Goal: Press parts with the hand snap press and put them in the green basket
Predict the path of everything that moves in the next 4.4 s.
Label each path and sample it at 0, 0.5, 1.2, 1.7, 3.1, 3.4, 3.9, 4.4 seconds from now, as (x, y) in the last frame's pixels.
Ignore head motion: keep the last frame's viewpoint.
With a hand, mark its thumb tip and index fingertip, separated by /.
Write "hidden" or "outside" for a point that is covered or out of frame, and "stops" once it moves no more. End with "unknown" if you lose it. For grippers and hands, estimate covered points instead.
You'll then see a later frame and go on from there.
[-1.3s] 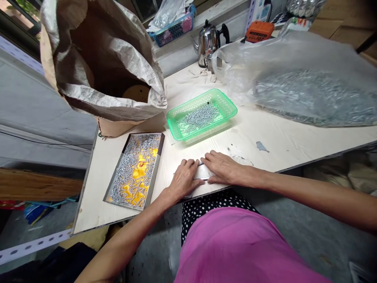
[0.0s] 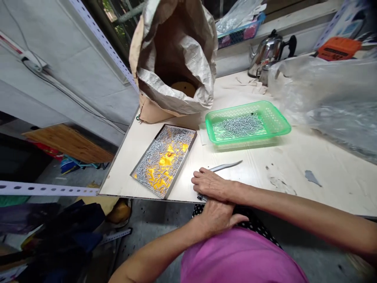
metal hand snap press pliers: (210, 181) (209, 183) (213, 180) (214, 180) (216, 181) (222, 178) (221, 176) (214, 175)
left hand: (249, 224)/(241, 201) (170, 161)/(172, 165) (207, 186)/(202, 191) (212, 187)/(203, 194) (211, 187)/(208, 188) (226, 189)/(229, 170) (232, 181)/(229, 177) (238, 195)/(240, 179)
right hand: (197, 192)/(201, 193) (224, 143)/(221, 140) (227, 187)/(225, 189) (229, 188)/(225, 189) (227, 188)/(220, 166) (234, 191)/(227, 165) (236, 180)/(237, 179) (237, 172)/(234, 163)

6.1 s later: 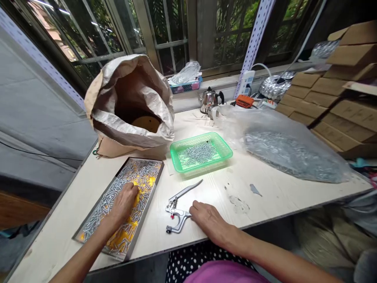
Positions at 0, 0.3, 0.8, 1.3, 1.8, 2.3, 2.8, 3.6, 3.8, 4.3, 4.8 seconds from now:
metal hand snap press pliers: (181, 210) (180, 211) (180, 211) (180, 213) (183, 217) (184, 217) (189, 213) (181, 211) (180, 211) (178, 212) (175, 213)
small metal pin: hidden (164, 209) (172, 224) (172, 227) (175, 234) hidden hidden hidden hidden hidden hidden
left hand: (136, 193)/(138, 198) (164, 210)/(163, 209) (175, 219)/(171, 225) (176, 225)/(169, 235) (180, 232)/(174, 239) (180, 223)/(177, 222) (201, 223)/(201, 203) (214, 245)/(213, 224) (218, 250)/(213, 222) (180, 240)/(183, 238) (128, 197)/(126, 201)
right hand: (197, 219)/(194, 220) (197, 218)/(193, 218) (196, 217)/(194, 220) (198, 219)/(195, 222) (196, 226)/(186, 195) (196, 222)/(185, 201) (206, 223)/(202, 206) (205, 191)/(206, 193) (193, 191)/(192, 190) (161, 203)/(162, 205) (183, 215)/(183, 213)

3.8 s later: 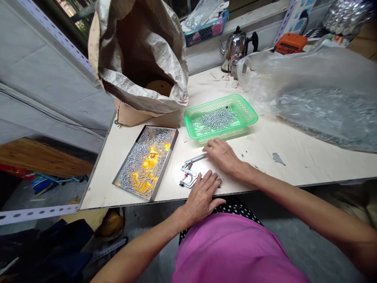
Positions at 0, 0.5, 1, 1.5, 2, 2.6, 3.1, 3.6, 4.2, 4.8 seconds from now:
small metal pin: hidden hidden hidden (173, 170) (184, 181) (185, 182) (185, 186) (186, 187) (186, 187) (184, 188)
left hand: (226, 202)/(223, 181) (191, 191)/(194, 190) (146, 157)/(145, 161) (170, 170)/(173, 168) (188, 177)/(184, 181) (187, 179)/(183, 185) (190, 186)/(181, 192) (191, 187)/(181, 192) (191, 186)/(184, 191) (181, 189)/(179, 192)
right hand: (205, 154)/(205, 154) (174, 162)/(176, 164) (194, 173)/(195, 172) (208, 180)/(208, 182) (208, 180)/(208, 180) (209, 179)/(207, 181) (210, 181)/(207, 185) stops

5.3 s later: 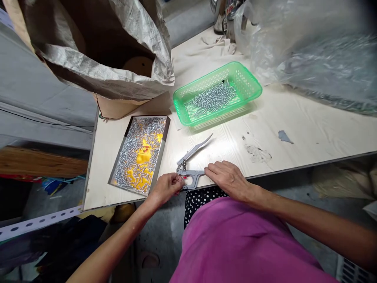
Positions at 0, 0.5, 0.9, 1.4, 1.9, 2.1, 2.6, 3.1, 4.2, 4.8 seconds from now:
metal hand snap press pliers: (191, 170) (191, 170) (192, 169) (192, 169) (191, 169) (191, 170) (199, 166) (196, 166) (188, 168) (189, 169)
left hand: (186, 181)/(182, 187) (187, 182)/(184, 188) (190, 181)/(185, 185) (191, 181)/(185, 185) (190, 181)/(183, 187) (187, 176)/(184, 176) (208, 173)/(208, 153) (210, 170)/(204, 169) (224, 191)/(217, 173) (141, 167)/(145, 167)
right hand: (210, 172)/(209, 176) (210, 173)/(208, 176) (212, 171)/(208, 175) (206, 177)/(198, 150) (207, 171)/(196, 152) (207, 170)/(196, 155) (217, 172)/(212, 157) (213, 167)/(215, 169) (178, 176)/(182, 177) (188, 109)/(186, 105)

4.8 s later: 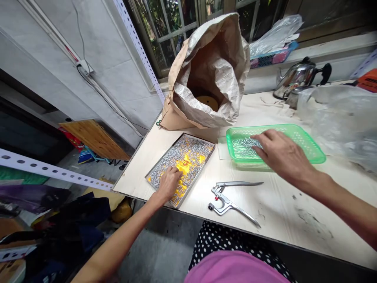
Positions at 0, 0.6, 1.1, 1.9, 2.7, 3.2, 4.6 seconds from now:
metal hand snap press pliers: (224, 198) (223, 193) (226, 193) (228, 197) (229, 199) (233, 197) (223, 195)
small metal pin: hidden (197, 181) (219, 200) (220, 209) hidden hidden hidden
left hand: (181, 174)/(183, 176) (195, 182)/(197, 181) (223, 199)/(216, 200) (228, 211)/(218, 211) (232, 207)/(230, 198) (245, 209)/(248, 191) (267, 261)/(266, 247)
right hand: (255, 145)/(250, 141) (240, 208)/(240, 208) (247, 206)/(241, 208) (241, 210)/(240, 186) (243, 208)/(236, 182) (252, 212)/(251, 192) (211, 198)/(208, 196)

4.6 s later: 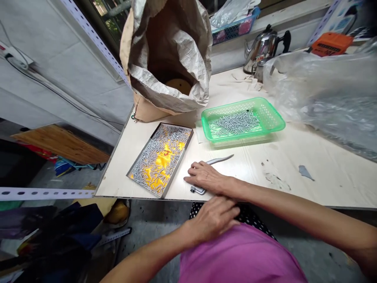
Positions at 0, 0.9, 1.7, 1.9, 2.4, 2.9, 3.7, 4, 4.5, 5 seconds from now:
metal hand snap press pliers: (203, 178) (200, 177) (203, 174) (204, 173) (204, 174) (204, 177) (205, 181) (206, 181) (205, 180) (212, 176)
small metal pin: hidden hidden (195, 182) (195, 181) (195, 182) (195, 187) (195, 191) (194, 190) (195, 189) hidden
left hand: (240, 225)/(240, 213) (163, 171)/(164, 175) (197, 179)/(193, 181) (198, 180)/(193, 183) (200, 181)/(192, 186) (201, 187)/(192, 192) (202, 190)/(192, 195) (199, 190)/(192, 195) (196, 185)/(193, 189) (219, 183)/(220, 168)
right hand: (192, 183)/(190, 182) (212, 165)/(208, 163) (214, 182)/(213, 184) (214, 181)/(213, 183) (214, 182)/(213, 184) (215, 189)/(211, 164) (222, 193)/(219, 163) (225, 193)/(220, 168) (224, 188)/(225, 176) (223, 183)/(221, 168)

